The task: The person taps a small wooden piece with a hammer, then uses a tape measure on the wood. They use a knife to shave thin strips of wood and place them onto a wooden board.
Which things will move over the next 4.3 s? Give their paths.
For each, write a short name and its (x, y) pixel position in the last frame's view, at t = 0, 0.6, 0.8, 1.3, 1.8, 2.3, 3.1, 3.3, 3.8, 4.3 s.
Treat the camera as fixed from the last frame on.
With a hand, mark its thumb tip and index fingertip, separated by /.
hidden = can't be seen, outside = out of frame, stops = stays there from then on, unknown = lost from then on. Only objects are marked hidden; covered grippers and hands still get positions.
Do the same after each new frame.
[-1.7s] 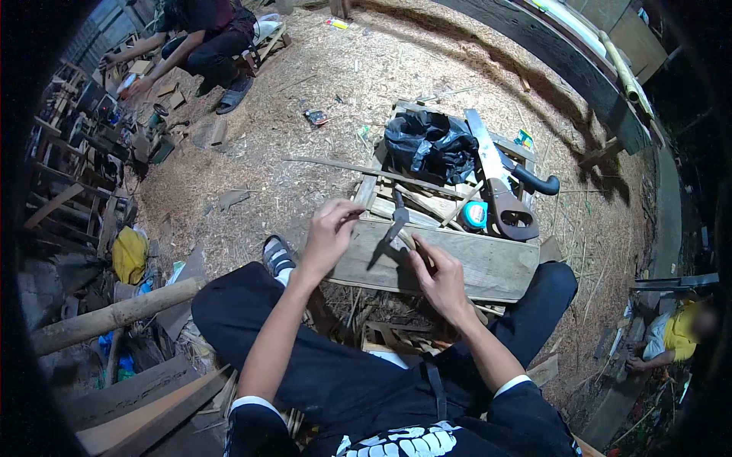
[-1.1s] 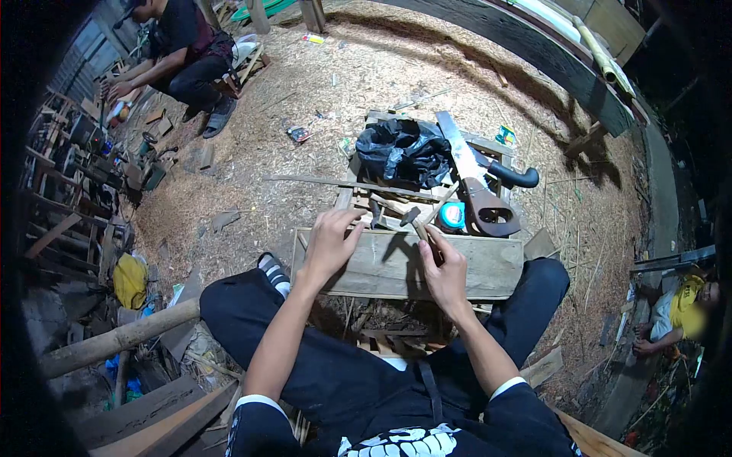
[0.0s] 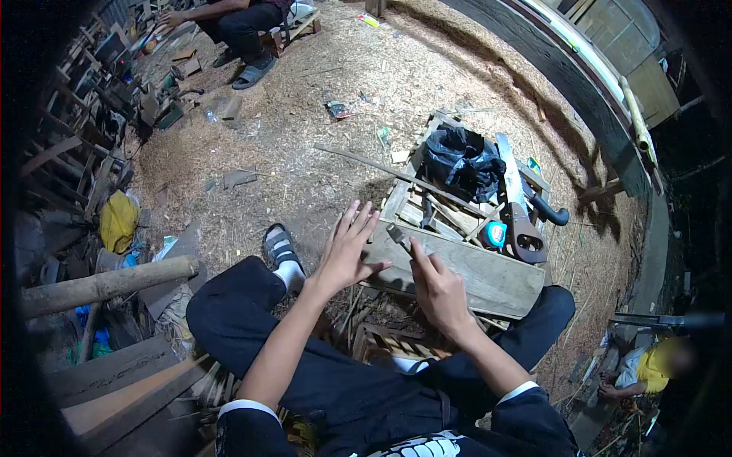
hammer with wooden handle: (411, 251) (393, 263) (397, 258) (403, 244) (413, 244) (423, 247) (417, 257) (415, 246) (413, 247) (420, 246)
right hand: (410, 268)/(409, 236) (400, 275)/(389, 249) (410, 264)/(400, 238) (410, 256)/(401, 232) (424, 260)/(413, 232) (424, 260)/(422, 236) (421, 266)/(420, 245) (421, 259)/(419, 234) (419, 262)/(415, 238) (425, 267)/(421, 234)

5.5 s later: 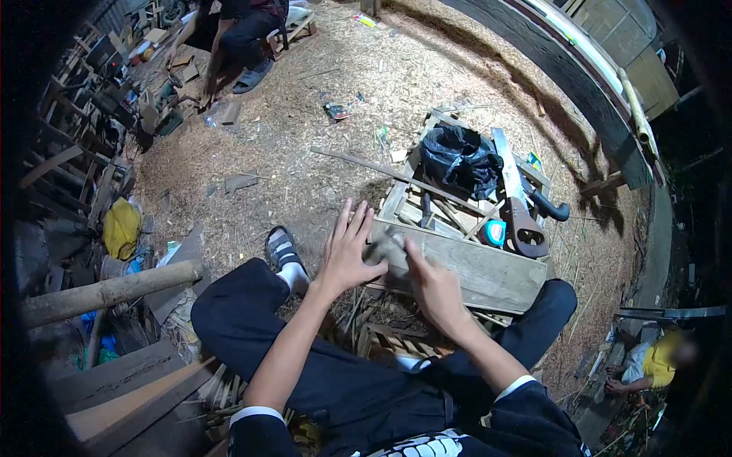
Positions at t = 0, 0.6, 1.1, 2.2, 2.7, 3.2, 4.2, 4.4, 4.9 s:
hammer with wooden handle: (403, 246) (416, 241) (409, 250) (408, 243) (414, 242) (412, 247) (441, 240) (440, 245) (429, 249)
right hand: (411, 264)/(404, 233) (429, 258)/(426, 231) (421, 263)/(414, 239) (417, 263)/(409, 235) (413, 264)/(414, 234) (419, 265)/(416, 237) (442, 250)/(445, 229) (444, 255)/(447, 240) (439, 262)/(435, 242)

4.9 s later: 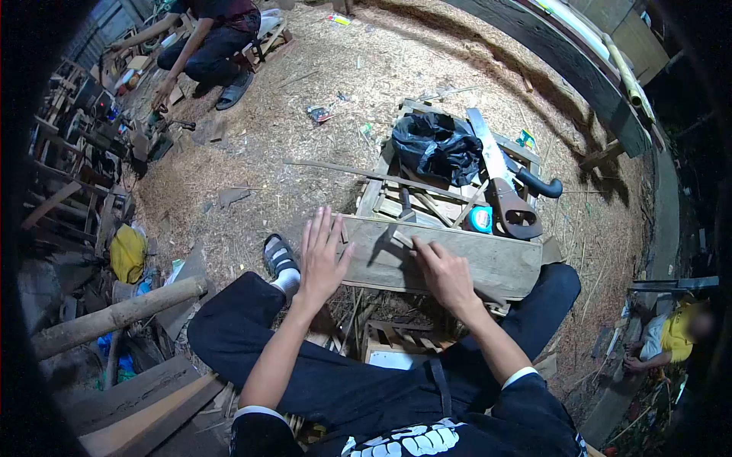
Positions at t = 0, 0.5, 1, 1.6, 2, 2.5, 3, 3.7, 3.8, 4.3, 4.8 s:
hammer with wooden handle: (408, 243) (390, 243) (391, 244) (394, 236) (390, 245) (390, 236) (393, 237) (416, 246) (414, 254) (439, 259) (439, 259)
left hand: (353, 242)/(342, 209) (352, 243)/(339, 209) (354, 241)/(339, 209) (355, 243)/(341, 211) (355, 242)/(342, 208) (355, 242)/(342, 208) (356, 241)/(344, 209) (346, 243)/(322, 203) (343, 247)/(319, 206) (334, 241)/(314, 199) (338, 244)/(326, 210)
right hand: (421, 256)/(414, 235) (400, 257)/(394, 241) (397, 257)/(393, 236) (395, 256)/(391, 235) (391, 254)/(388, 235) (391, 251)/(389, 230) (390, 255)/(387, 234) (421, 248)/(415, 234) (419, 258)/(416, 247) (369, 244)/(363, 219) (355, 236)/(358, 218)

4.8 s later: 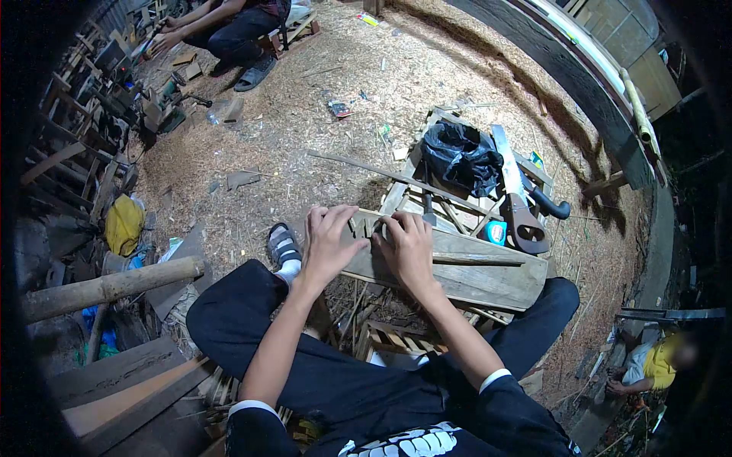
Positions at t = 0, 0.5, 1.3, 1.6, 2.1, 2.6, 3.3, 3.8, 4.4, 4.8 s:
thin bamboo stick: (486, 218) (486, 218) (486, 218) (486, 218) (486, 218) (493, 200) (479, 224) (484, 261) (461, 244) (457, 242)
left hand: (360, 239)/(354, 203) (370, 239)/(366, 214) (397, 258)/(396, 236) (408, 250)/(408, 228) (461, 247)/(461, 229) (459, 245)/(468, 226) (449, 213)/(459, 202) (476, 258)/(486, 244) (465, 250)/(461, 241) (466, 246)/(459, 238)
right hand: (379, 233)/(385, 215) (402, 256)/(408, 227) (447, 273)/(448, 252) (453, 267)/(453, 246) (486, 241)/(484, 226) (483, 221)/(477, 216) (519, 234)/(526, 222) (505, 268)/(512, 263) (507, 251)/(514, 236) (485, 226)/(494, 210)

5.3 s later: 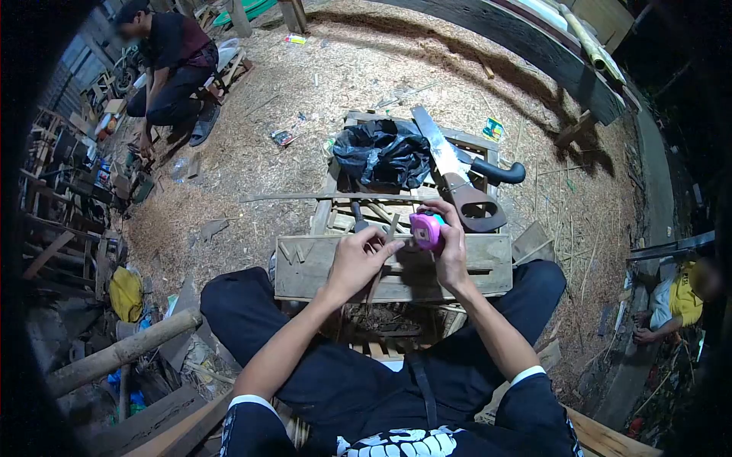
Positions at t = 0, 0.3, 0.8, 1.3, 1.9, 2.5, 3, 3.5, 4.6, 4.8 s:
blue and pink tape measure: (427, 230) (426, 230) (435, 234) (418, 244) (413, 271) (411, 271) (416, 270) (412, 271) stops
thin bamboo stick: (383, 254) (390, 256) (398, 266) (393, 240) (392, 239) (389, 237) (394, 240) hidden hidden hidden
left hand: (397, 241)/(387, 237) (404, 243)/(395, 236) (415, 248)/(409, 238) (396, 235)/(397, 230) (394, 233)/(395, 233) (394, 227)/(395, 232) (397, 231)/(399, 230) (391, 234)/(391, 226) stops
right hand: (443, 218)/(425, 202) (416, 224)/(428, 201) (435, 223)/(437, 210) (410, 242)/(417, 221) (403, 273)/(401, 240) (400, 276)/(401, 238) (404, 276)/(408, 232) (402, 274)/(407, 236) (398, 270)/(407, 231) (397, 269)/(406, 231)

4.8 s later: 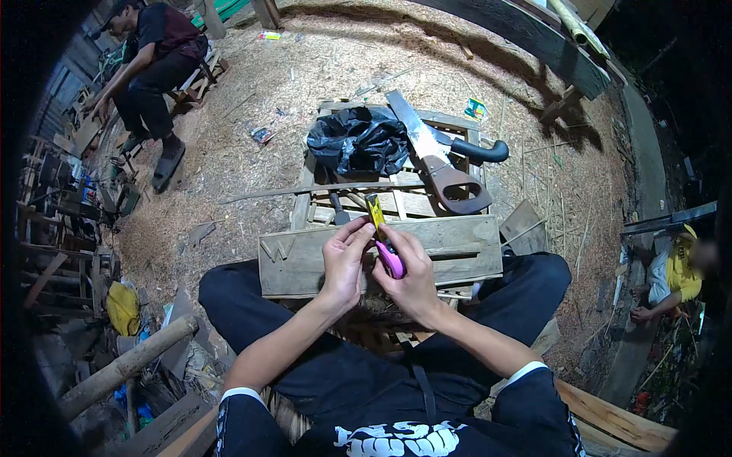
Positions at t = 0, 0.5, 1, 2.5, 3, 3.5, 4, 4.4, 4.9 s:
hammer with wooden handle: (440, 251) (440, 251) (440, 251) (440, 251) (440, 251) (440, 251) (378, 260) (376, 235) (375, 209)
blue and pink tape measure: (390, 259) (388, 259) (419, 234) (404, 213) (401, 207) stops
thin bamboo stick: hidden hidden (341, 205) (371, 224) (369, 217) (362, 214) (349, 212) (340, 206) (351, 216)
left hand: (368, 225)/(367, 216) (365, 224)/(366, 215) (340, 202)/(342, 194) (370, 226)/(369, 220) (367, 221)/(367, 215) (360, 218)/(360, 212) (344, 215)/(346, 209) (336, 212)/(337, 206) (347, 220)/(348, 215)
right hand: (378, 259)/(383, 219) (375, 260)/(380, 219) (406, 229)/(415, 196) (395, 223)/(397, 194) (395, 216)/(398, 190) (393, 217)/(395, 194) (385, 267)/(381, 246) (380, 245)/(386, 231) (383, 222)/(383, 199)

